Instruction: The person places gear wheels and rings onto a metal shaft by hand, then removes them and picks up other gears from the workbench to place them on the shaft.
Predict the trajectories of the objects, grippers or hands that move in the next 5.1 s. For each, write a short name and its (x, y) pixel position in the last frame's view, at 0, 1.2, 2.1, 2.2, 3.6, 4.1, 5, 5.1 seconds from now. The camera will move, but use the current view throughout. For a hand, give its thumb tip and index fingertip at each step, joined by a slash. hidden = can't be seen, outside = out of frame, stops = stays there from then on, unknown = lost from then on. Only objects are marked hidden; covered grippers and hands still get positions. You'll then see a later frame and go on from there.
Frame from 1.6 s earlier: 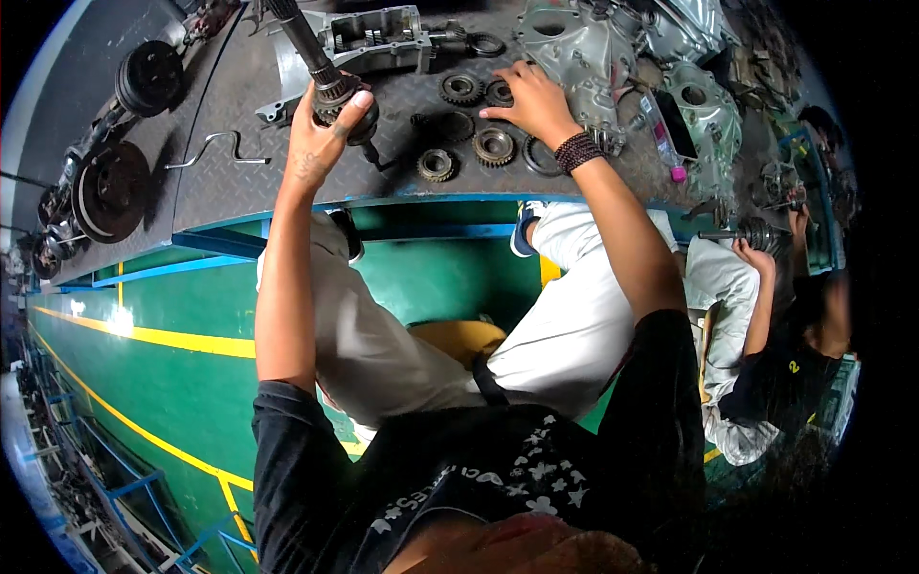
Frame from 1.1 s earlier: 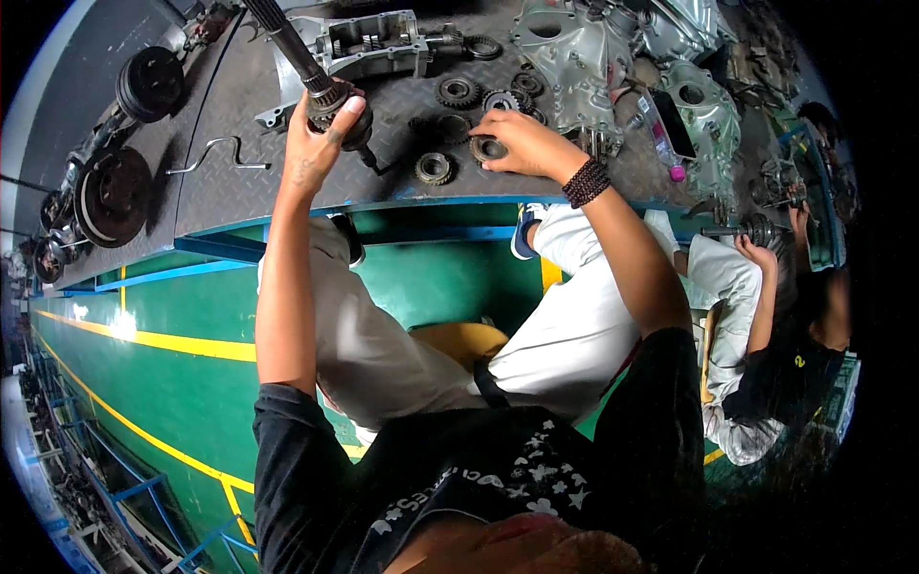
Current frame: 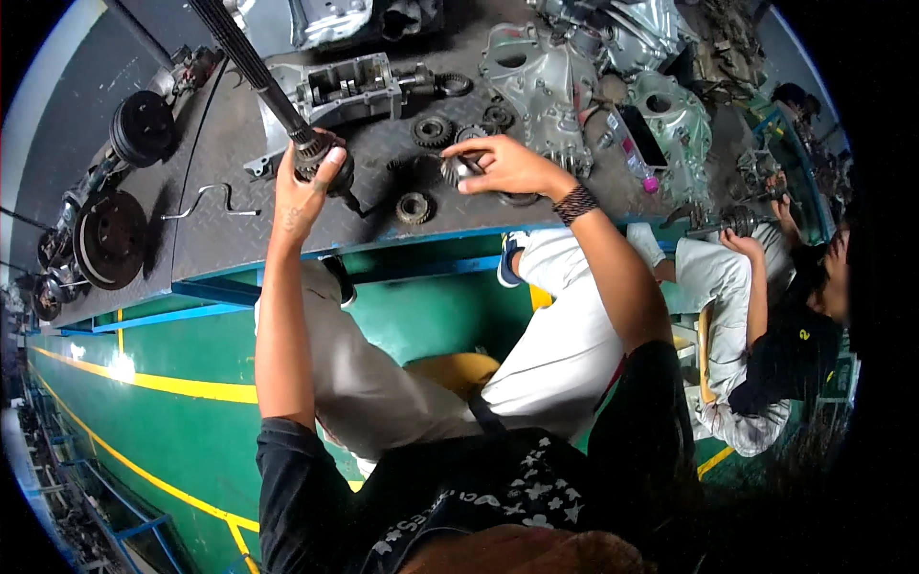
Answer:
splined metal shaft with gears: (302, 135) (323, 100) (325, 78) (321, 82) (332, 93) (319, 113) (303, 116) (302, 115)
helical gear with cone hub: (459, 169) outside (318, 128) (318, 130) (331, 138) (331, 144) (319, 145) (319, 145)
brass synchronizer ring: hidden (509, 169) (509, 169) (509, 169) (509, 169) (509, 169) (550, 93) (551, 78)
left hand: (341, 151)/(331, 143) (360, 156)/(342, 140) (363, 159)/(342, 124) (361, 155)/(335, 125) (370, 154)/(340, 132) (357, 157)/(336, 146) stops
right hand: (468, 184)/(448, 153) outside (331, 162)/(293, 120) (316, 165)/(297, 120) (356, 123)/(345, 107) (491, 127)/(490, 111) (577, 78)/(533, 62) (587, 62)/(541, 43)

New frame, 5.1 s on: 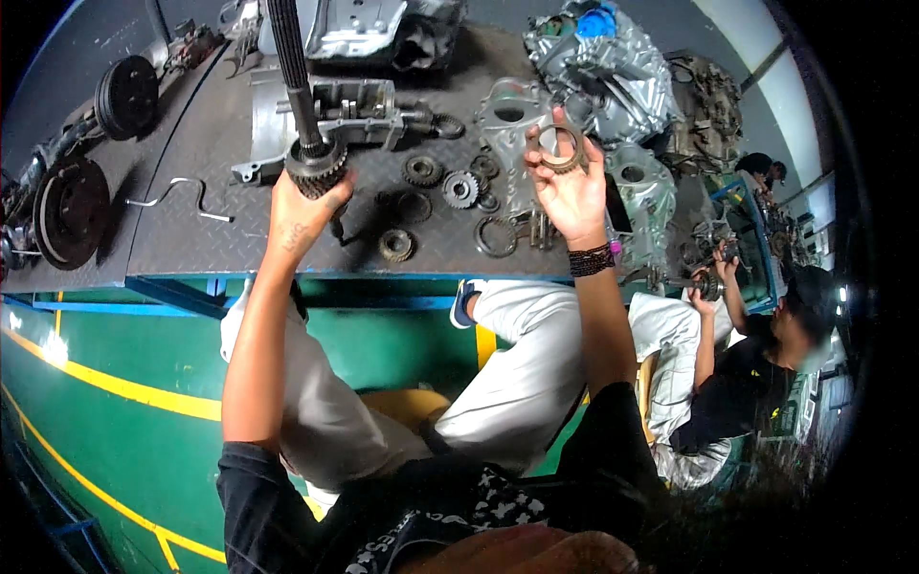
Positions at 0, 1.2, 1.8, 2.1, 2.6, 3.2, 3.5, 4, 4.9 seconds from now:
splined metal shaft with gears: (307, 126) (354, 105) (351, 109) (342, 114) (344, 115) (333, 121) (319, 124) (271, 135) (263, 145)
helical gear with cone hub: (316, 162) (339, 161) (341, 162) (340, 165) (346, 162) (335, 167) (325, 168) (304, 169) (294, 173)
brass synchronizer ring: (559, 148) (312, 159) (320, 158) (328, 158) (339, 154) (328, 158) (322, 155) (298, 156) (286, 161)
left hand: (354, 181)/(336, 168) (369, 185)/(341, 148) (371, 181)/(343, 139) (363, 180)/(338, 146) (367, 184)/(342, 146) (364, 191)/(346, 155) (355, 192)/(345, 167) (337, 200)/(331, 168) (326, 199)/(320, 166)
right hand: (591, 137)/(553, 110) (323, 178)/(308, 122) (334, 171)/(343, 126) (324, 179)/(343, 126) (317, 192)/(357, 144) (467, 148)/(433, 123) (518, 96)/(496, 92) (451, 329)/(463, 324) (450, 305)/(444, 289)

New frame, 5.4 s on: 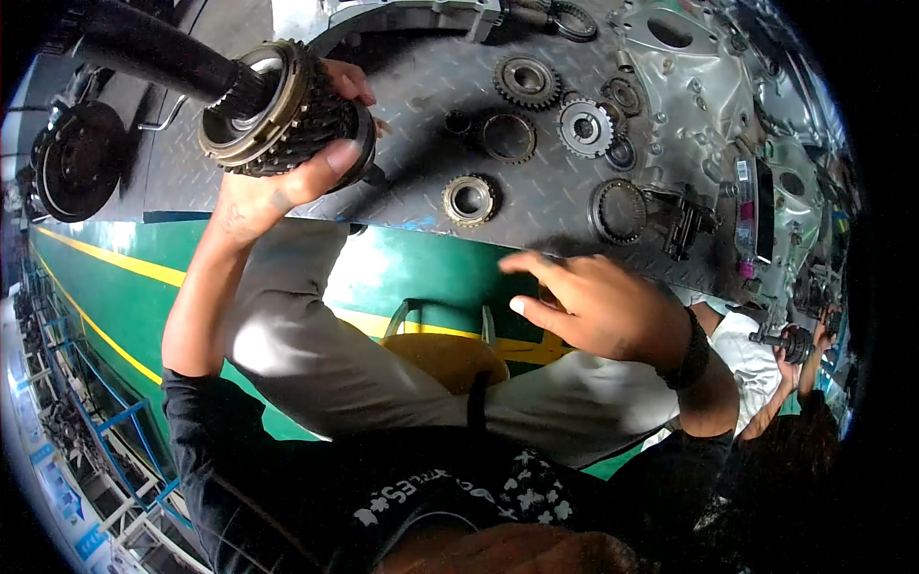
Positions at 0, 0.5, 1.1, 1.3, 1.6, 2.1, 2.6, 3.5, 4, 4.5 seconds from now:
splined metal shaft with gears: (215, 82) (205, 89) (184, 137) (168, 114) (184, 106) (148, 29) (144, 42) (244, 87) (228, 90) (230, 85)
helical gear with cone hub: (280, 118) (281, 117) (236, 149) (248, 140) (261, 135) hidden hidden (310, 125) (297, 126) (298, 123)
brass synchronizer ring: (254, 105) (251, 109) (207, 137) (219, 126) (234, 121) hidden hidden (288, 114) (274, 115) (276, 113)
small brass-toned gear: (470, 199) (470, 199) (470, 199) (470, 199) (470, 199) (470, 199) (461, 204) (750, 125) (762, 132) (514, 206)
left hand: (354, 157)/(349, 84) (348, 160)/(342, 91) (295, 162)/(286, 113) (297, 150)/(317, 107) (308, 152)/(315, 96) (336, 132)/(331, 78) (349, 152)/(341, 99) (369, 157)/(357, 96) (358, 155)/(343, 99) (368, 158)/(357, 98)
right hand: (523, 306)/(529, 281) (519, 309)/(537, 300) (493, 303)/(517, 293) (501, 305)/(517, 295) (506, 308)/(517, 297) (511, 268)/(514, 254) (467, 235)/(443, 187) (775, 135)/(751, 85) (776, 133)/(738, 69) (513, 236)/(499, 190)

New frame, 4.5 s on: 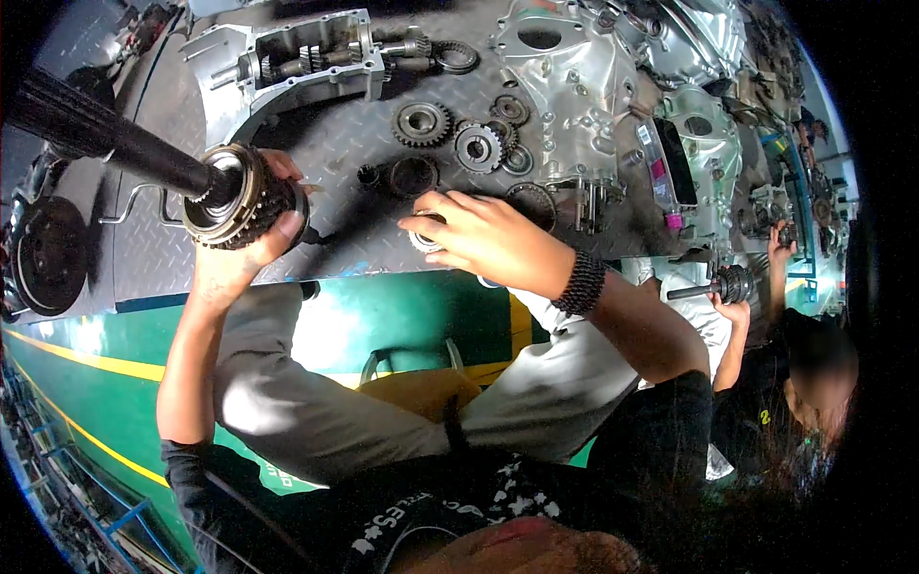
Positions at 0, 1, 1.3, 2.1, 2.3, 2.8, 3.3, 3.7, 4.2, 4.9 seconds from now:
splined metal shaft with gears: (187, 175) (176, 182) (179, 184) (200, 171) (202, 167) (212, 154) (207, 166) (202, 158) (209, 159) (208, 169)
brass synchronizer ring: (224, 194) (215, 198) (221, 200) (234, 194) (239, 193) (244, 185) (241, 193) (236, 184) (239, 188) (240, 193)
small dark gear: (510, 110) (512, 131) (559, 75) (507, 109) stops
large dark steel gear: (422, 123) (422, 123) (422, 123) (422, 123) (422, 123) (441, 91) (524, 51) (449, 96) (417, 119) (417, 119)
dark bronze synchronizer ring: (414, 177) (414, 177) (414, 177) (414, 177) (414, 177) (414, 177) (414, 177) (414, 177) (414, 177) (543, 52)
right hand: (435, 259)/(414, 223) (513, 160)/(498, 112) (592, 72)/(546, 49) (484, 172)/(476, 120) (435, 146)/(428, 88) (444, 80)/(426, 58) (553, 21)/(486, 14) (432, 122)/(427, 72) (419, 158)/(418, 132) (586, 62)/(557, 59)

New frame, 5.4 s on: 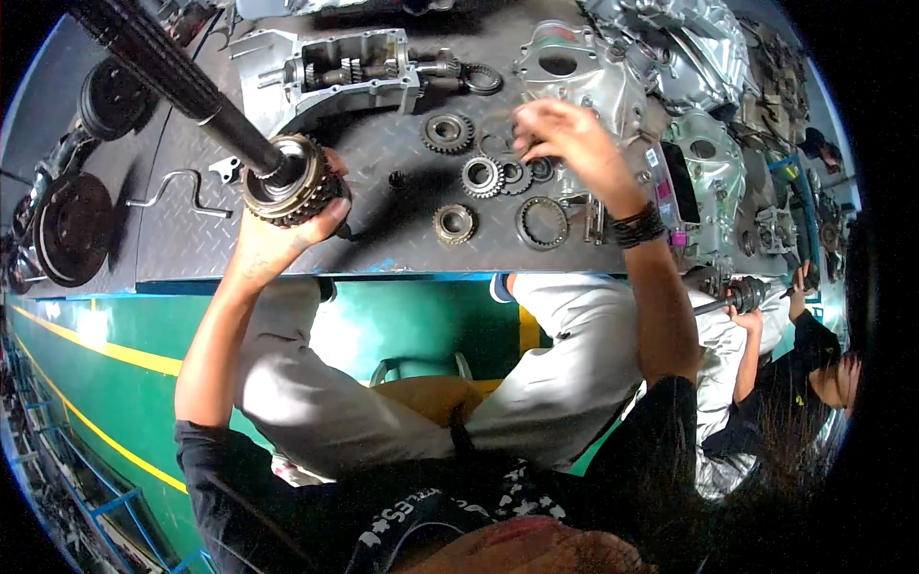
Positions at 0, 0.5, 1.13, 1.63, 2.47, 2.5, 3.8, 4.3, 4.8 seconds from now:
dark bronze synchronizer ring: (490, 131) (436, 178) (436, 178) (436, 178) hidden hidden hidden hidden hidden
shiny silver gear: (481, 177) (481, 177) (488, 176) (565, 97) (439, 181) stops
thin metal snap ring: (494, 145) (494, 145) (494, 145) (494, 145) (494, 145) (494, 145) (622, 97) (596, 105) (546, 85)
grey synchronizer hub: hidden hidden hidden (506, 172) (509, 185) (504, 193) stops
left hand: (344, 204)/(334, 167) (345, 212)/(334, 170) (347, 210)/(331, 160) (345, 209)/(333, 160) (339, 208)/(326, 167) (339, 208)/(326, 166) (331, 200)/(320, 164) (318, 193)/(314, 155) (328, 188)/(320, 156)
right hand: (528, 115)/(513, 121) (466, 137)/(462, 130) (499, 196)/(485, 152) (553, 120)/(557, 75) (510, 197)/(502, 150) (509, 193)/(502, 149) (641, 95)/(608, 83) (604, 78)/(562, 88) (549, 58)/(501, 60)

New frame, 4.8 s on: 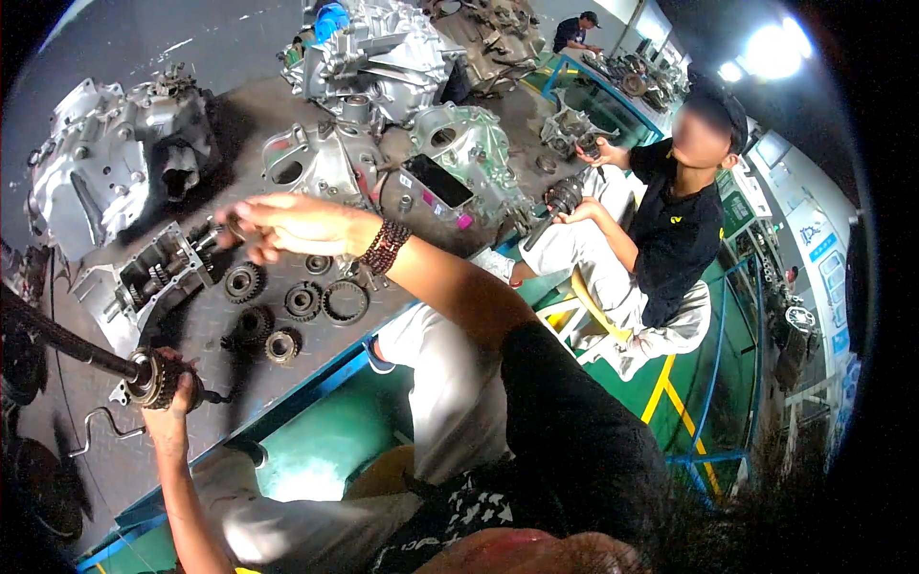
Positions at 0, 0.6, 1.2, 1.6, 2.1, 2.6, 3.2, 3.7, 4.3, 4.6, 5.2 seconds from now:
splined metal shaft with gears: (118, 366) (128, 340) (124, 354) (121, 373) (125, 398) (122, 384) (124, 393) (112, 389) (127, 376) (123, 372) (123, 362)
brass synchronizer ring: (146, 376) (151, 366) (145, 369) (145, 384) (153, 397) (147, 387) (151, 395) (142, 392) (152, 384) (150, 381) (150, 376)
thin metal snap ring: (241, 227) hidden hidden hidden hidden (272, 276) (272, 276) (272, 276) (272, 276) (272, 276) hidden
small metal bearing sleeve: hidden hidden (284, 250) (288, 232) (314, 163) (285, 205) (386, 112) (436, 135) (398, 286) (383, 351) hidden
left hand: (182, 378)/(164, 358) (195, 366)/(169, 345) (185, 372)/(167, 356) (187, 381)/(166, 362) (199, 392)/(171, 370) (193, 385)/(166, 362) (195, 391)/(166, 367) (186, 388)/(160, 369) (196, 383)/(171, 365) (193, 379)/(171, 362) (195, 375)/(165, 351)

